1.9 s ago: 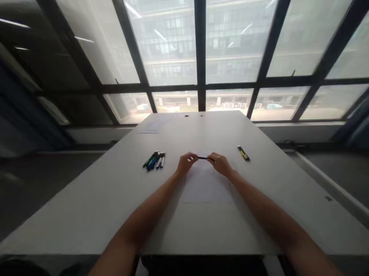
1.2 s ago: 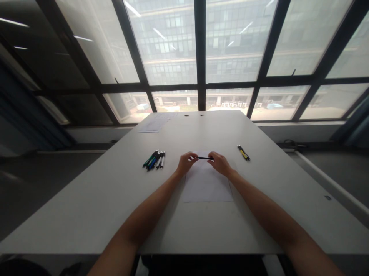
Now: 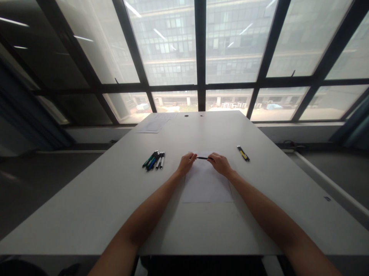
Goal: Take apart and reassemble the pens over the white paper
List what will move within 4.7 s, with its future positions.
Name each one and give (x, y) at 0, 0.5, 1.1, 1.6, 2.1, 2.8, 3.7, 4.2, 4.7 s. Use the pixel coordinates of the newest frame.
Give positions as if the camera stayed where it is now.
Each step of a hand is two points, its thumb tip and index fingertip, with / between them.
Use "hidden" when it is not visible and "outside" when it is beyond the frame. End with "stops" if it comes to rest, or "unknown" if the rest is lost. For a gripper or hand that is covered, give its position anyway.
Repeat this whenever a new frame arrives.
black pen: (205, 158) (205, 158) (205, 158) (205, 158) (205, 158) (205, 158) (222, 157) (223, 159) (222, 151)
left hand: (196, 155)/(196, 160) (199, 158)/(198, 157) (199, 159)/(198, 157) (199, 159)/(198, 158) (199, 159)/(198, 159) (198, 159)/(198, 158) (197, 156)/(199, 156) (198, 160)/(201, 159) (202, 165)/(203, 162)
right hand: (208, 159)/(208, 160) (208, 159)/(208, 160) (208, 160)/(208, 160) (208, 160)/(208, 160) (208, 160)/(208, 160) (207, 159)/(208, 160) (229, 144)/(227, 151) (226, 145)/(220, 148) (218, 148)/(219, 150)

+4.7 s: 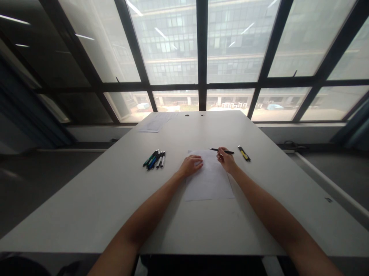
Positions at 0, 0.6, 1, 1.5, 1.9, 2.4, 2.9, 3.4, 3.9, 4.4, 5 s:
black pen: (223, 151) (217, 157) (216, 157) (215, 157) (218, 156) (218, 156) (213, 157) (212, 157) (213, 154) (222, 149) (239, 150)
left hand: (202, 165)/(204, 162) (203, 167)/(204, 162) (203, 167)/(204, 162) (203, 167)/(203, 161) (203, 167)/(203, 161) (204, 166)/(203, 160) (208, 169)/(210, 162) (208, 169)/(210, 167) (205, 163)/(209, 160) (201, 160)/(204, 155) (200, 160)/(203, 156)
right hand: (219, 148)/(220, 150) (208, 157)/(211, 160) (208, 159)/(211, 161) (208, 160)/(210, 161) (210, 155)/(212, 159) (217, 155)/(217, 147) (215, 160)/(210, 147) (213, 161)/(206, 150) (214, 154)/(209, 149) (220, 147)/(222, 146) (238, 153)/(240, 153)

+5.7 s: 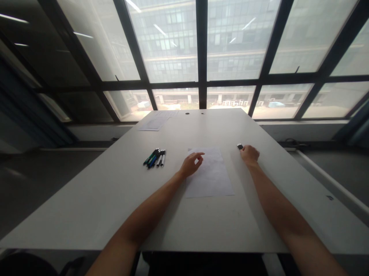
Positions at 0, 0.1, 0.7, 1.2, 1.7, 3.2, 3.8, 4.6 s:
left hand: (202, 159)/(205, 154) (201, 159)/(205, 155) (201, 159)/(205, 155) (202, 159)/(205, 159) (202, 162)/(204, 162) (191, 150)/(193, 149) (160, 149)/(159, 147) (154, 156)/(152, 153)
right hand: (242, 150)/(243, 151) (242, 150)/(243, 151) (248, 148)/(249, 147) (249, 140)/(246, 138) (211, 158)/(211, 158) (218, 152)/(218, 156) stops

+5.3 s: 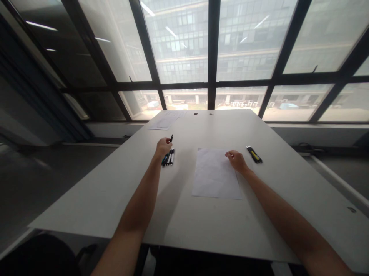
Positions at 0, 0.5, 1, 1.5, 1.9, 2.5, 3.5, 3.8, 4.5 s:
teal-green pen with black grip: (169, 143) (214, 153) stops
left hand: (171, 144)/(171, 141) (209, 155)/(207, 152) (209, 156)/(209, 154) (205, 153)/(206, 150) stops

